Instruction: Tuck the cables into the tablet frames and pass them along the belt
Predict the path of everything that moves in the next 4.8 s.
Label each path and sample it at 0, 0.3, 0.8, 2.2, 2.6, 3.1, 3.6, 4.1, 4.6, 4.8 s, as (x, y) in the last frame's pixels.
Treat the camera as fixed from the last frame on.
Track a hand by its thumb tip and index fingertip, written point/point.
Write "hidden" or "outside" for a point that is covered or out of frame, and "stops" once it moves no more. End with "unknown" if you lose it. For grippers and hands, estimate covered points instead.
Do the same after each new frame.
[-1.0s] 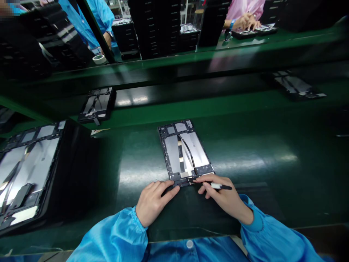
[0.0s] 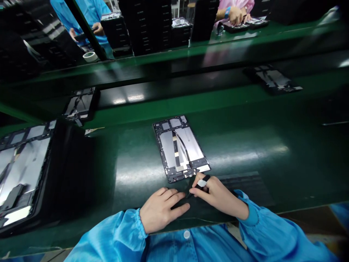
open tablet frame with cables: (180, 148) (180, 148) (180, 148) (180, 148) (180, 148) (180, 148) (179, 146) (159, 102) (140, 97) (140, 97)
open tablet frame with cables: (273, 79) (273, 79) (273, 79) (273, 79) (273, 79) (273, 79) (273, 79) (273, 79) (237, 69) (237, 67)
black tweezers with white wrap: (201, 183) (204, 164) (184, 158) (200, 160) (198, 160) (197, 160) (206, 151) (242, 113) (241, 92) (243, 93)
left hand: (180, 207)/(190, 204) (178, 202)/(186, 198) (169, 187)/(172, 184) (167, 187)/(175, 180) (169, 187)/(176, 181) (169, 186)/(177, 178) (173, 186)/(177, 179) (162, 118)/(166, 114) (202, 107)/(212, 98) (206, 105)/(210, 93)
right hand: (189, 188)/(193, 191) (190, 168)/(195, 172) (172, 165)/(179, 165) (189, 162)/(193, 167) (187, 163)/(191, 167) (186, 162)/(190, 166) (194, 152)/(193, 156) (240, 109)/(237, 104) (241, 93)/(246, 86) (238, 93)/(242, 86)

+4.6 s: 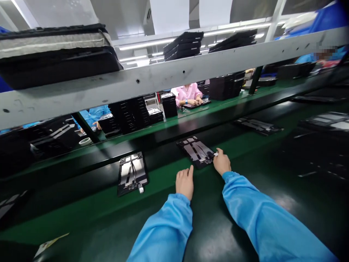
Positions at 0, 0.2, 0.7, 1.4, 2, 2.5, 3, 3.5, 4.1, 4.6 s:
open tablet frame with cables: (196, 151) (194, 152) (180, 233) outside (166, 260) stops
black tweezers with white wrap: (216, 154) (217, 156) (227, 247) outside outside outside outside outside outside outside
left hand: (186, 177)/(191, 166) (188, 174)/(189, 162) outside/(165, 252) outside outside outside outside outside outside outside
right hand: (216, 156)/(217, 149) (213, 157)/(214, 151) outside/(207, 227) outside outside outside outside outside outside outside

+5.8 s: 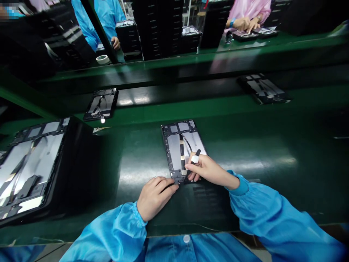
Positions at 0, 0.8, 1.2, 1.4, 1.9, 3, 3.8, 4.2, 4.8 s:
open tablet frame with cables: (185, 151) (185, 151) (185, 151) (185, 151) (185, 151) (185, 151) (164, 100) (146, 97) (146, 97)
open tablet frame with cables: (264, 88) (264, 88) (264, 88) (264, 88) (264, 88) (264, 88) (264, 88) (238, 75) (208, 125)
black tweezers with white wrap: (194, 160) (192, 161) (192, 161) (202, 160) (204, 165) (204, 162) (253, 120) (238, 102) (229, 145)
left hand: (174, 189)/(178, 185) (173, 189)/(177, 185) (171, 189)/(180, 184) (171, 189)/(180, 183) (172, 188)/(181, 183) (175, 187)/(186, 179) (161, 117)/(165, 113) (205, 112)/(207, 106) (185, 157)/(182, 141)
right hand: (182, 167)/(188, 167) (182, 166)/(186, 167) (182, 166)/(186, 167) (190, 163)/(194, 167) (193, 166)/(197, 171) (193, 164)/(198, 169) (249, 114)/(247, 110) (238, 104)/(239, 96) (221, 153)/(219, 134)

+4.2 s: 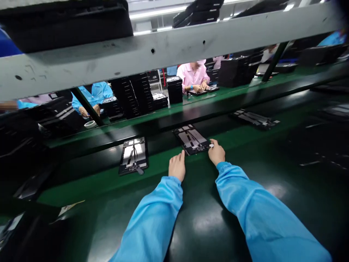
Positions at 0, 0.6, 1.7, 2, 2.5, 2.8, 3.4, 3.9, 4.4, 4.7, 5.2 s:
open tablet frame with cables: (192, 139) (178, 193) (171, 217) stops
black tweezers with white wrap: (211, 146) (215, 202) outside outside outside outside outside outside outside outside (188, 245)
left hand: (184, 161)/(185, 155) (173, 230)/(167, 204) outside outside outside outside outside outside outside outside outside
right hand: (211, 147)/(210, 140) (210, 215)/(202, 188) outside/(161, 261) outside outside outside outside outside outside outside outside/(184, 258)

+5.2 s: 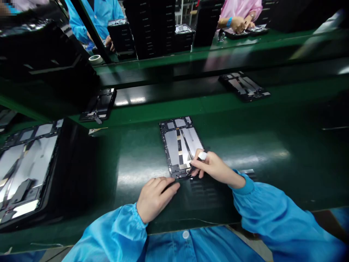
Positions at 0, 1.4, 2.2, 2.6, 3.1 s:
open tablet frame with cables: (183, 147) (183, 147) (183, 147) (183, 147) (183, 138)
black tweezers with white wrap: (201, 158) (203, 157) (202, 157) (204, 156) (228, 148)
left hand: (174, 192)/(180, 187) (170, 182)/(178, 176) (171, 181)/(180, 173) (174, 179)/(184, 172) (188, 164)/(191, 154)
right hand: (187, 164)/(194, 166) (191, 159)/(195, 163) (191, 159)/(194, 164) (192, 158)/(197, 163) (219, 140)/(210, 141)

